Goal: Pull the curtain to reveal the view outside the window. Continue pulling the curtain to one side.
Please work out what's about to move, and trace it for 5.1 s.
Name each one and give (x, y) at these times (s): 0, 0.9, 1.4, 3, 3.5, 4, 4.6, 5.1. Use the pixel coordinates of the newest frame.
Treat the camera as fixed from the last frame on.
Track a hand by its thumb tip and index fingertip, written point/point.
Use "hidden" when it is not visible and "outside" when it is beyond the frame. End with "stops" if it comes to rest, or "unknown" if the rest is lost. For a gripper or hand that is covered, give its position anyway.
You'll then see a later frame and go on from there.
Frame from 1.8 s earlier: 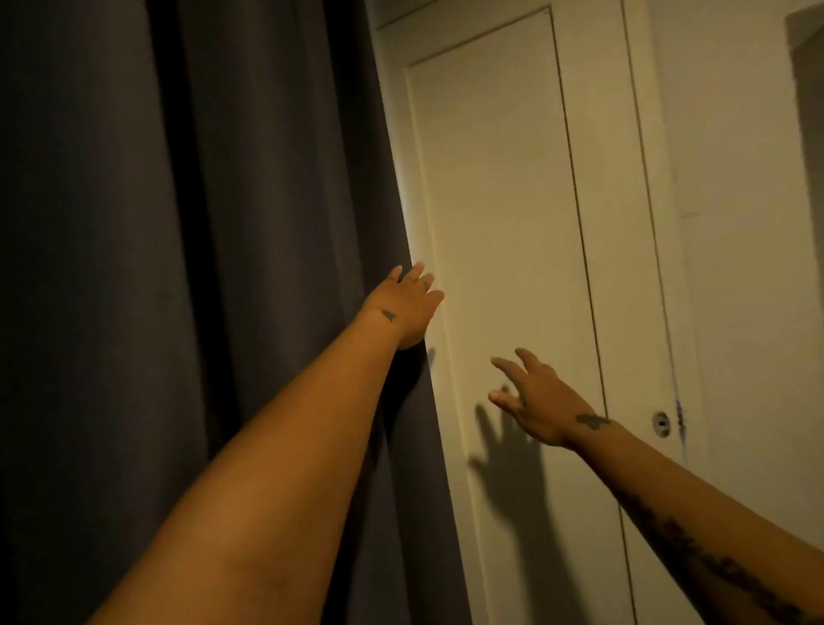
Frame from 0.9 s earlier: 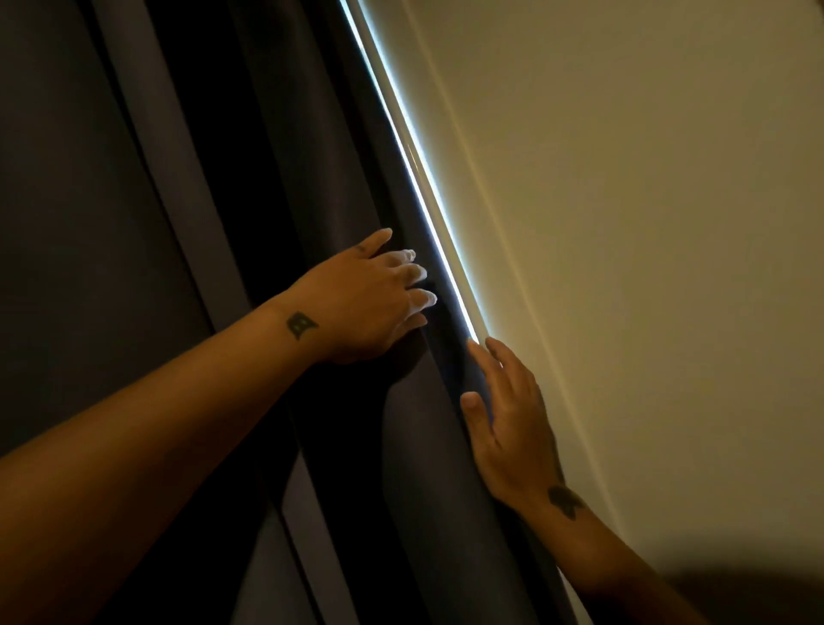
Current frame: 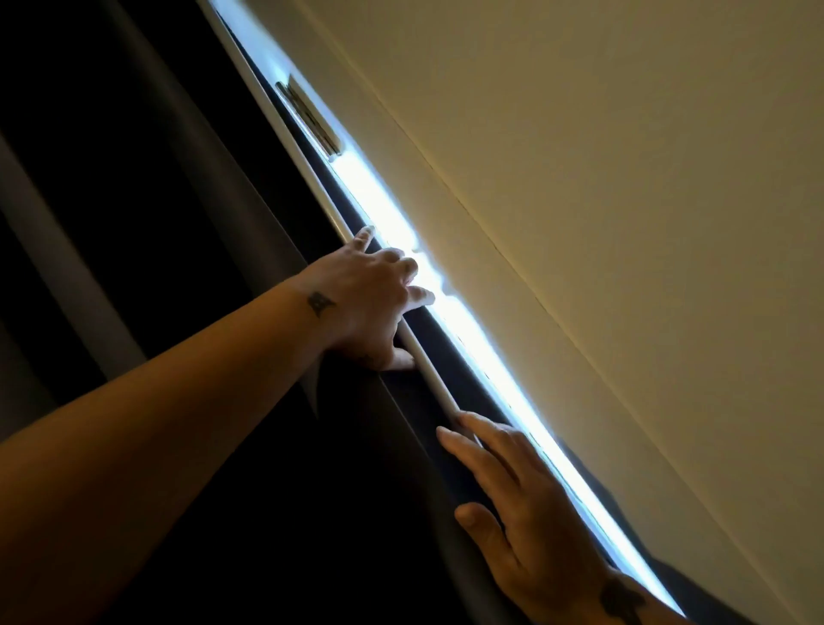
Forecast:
dark gray pleated curtain: (219, 271) (69, 259) outside outside outside hidden hidden hidden
left hand: (424, 355)/(447, 285) (374, 344)/(327, 342) (309, 329)/(242, 350) outside outside unknown
right hand: (449, 481)/(433, 418) (325, 591)/(358, 404) (170, 603)/(283, 447) outside unknown

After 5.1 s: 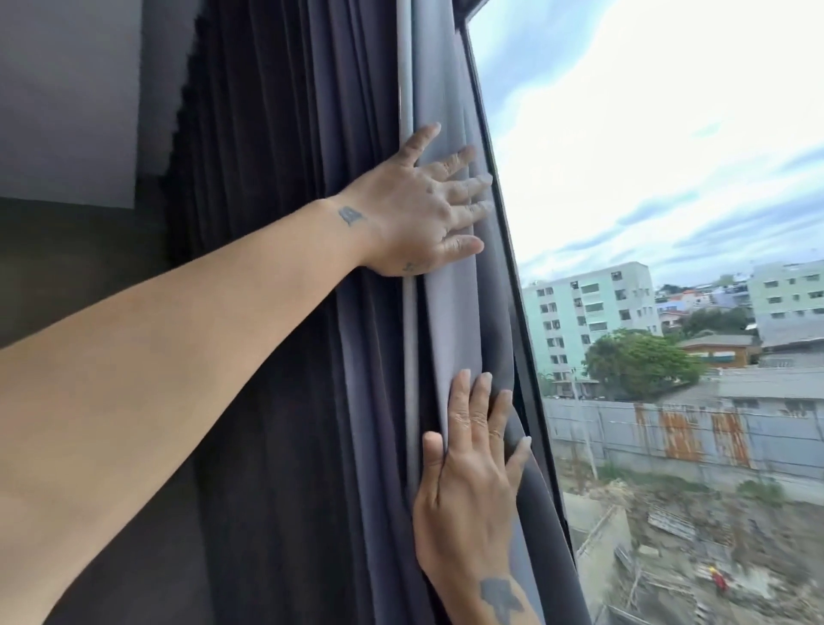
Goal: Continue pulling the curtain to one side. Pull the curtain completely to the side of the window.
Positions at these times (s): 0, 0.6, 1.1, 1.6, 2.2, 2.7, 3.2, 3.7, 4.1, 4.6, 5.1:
dark gray pleated curtain: (360, 322) (290, 344) (264, 350) (257, 348) (233, 370) (240, 369) (235, 371) (226, 366) (214, 377) (212, 376) (207, 374)
left hand: (478, 239)/(490, 193) (363, 288)/(371, 237) (339, 293)/(344, 246) (318, 292)/(324, 251) (287, 311)/(291, 273) (284, 309)/(289, 274) (267, 320)/(270, 290) (248, 324)/(252, 297) (232, 335)/(234, 310) (224, 337)/(226, 313) (217, 337)/(221, 315)
right hand: (436, 425)/(472, 371) (329, 418)/(357, 380) (303, 412)/(329, 374) (293, 398)/(316, 367) (268, 406)/(282, 378) (269, 398)/(281, 373) (252, 398)/(264, 377) (235, 396)/(246, 377) (220, 400)/(230, 382) (212, 399)/(222, 382) (204, 394)/(214, 379)

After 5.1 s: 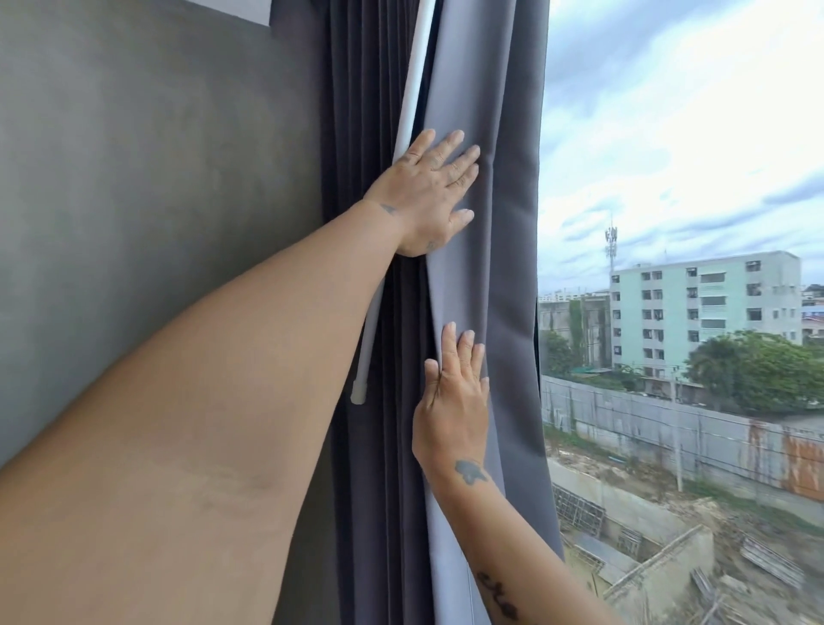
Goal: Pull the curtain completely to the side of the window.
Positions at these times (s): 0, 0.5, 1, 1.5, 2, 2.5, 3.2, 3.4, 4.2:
dark gray pleated curtain: (435, 303) (391, 289) (365, 278) (361, 280) (346, 286) (352, 292) (357, 294) (353, 290) (350, 322)
left hand: (470, 207)/(477, 153) (407, 237)/(413, 194) (370, 242)/(375, 206) (367, 248)/(372, 214) (349, 259)/(351, 229) (357, 259)/(359, 229) (361, 262)/(366, 233) (356, 260)/(361, 234) (357, 291)/(365, 258)
right hand: (432, 354)/(450, 320) (383, 351)/(398, 323) (349, 344)/(363, 319) (346, 338)/(359, 317) (331, 331)/(343, 317) (342, 346)/(354, 324) (346, 343)/(357, 323) (339, 342)/(356, 332) (342, 380)/(369, 357)

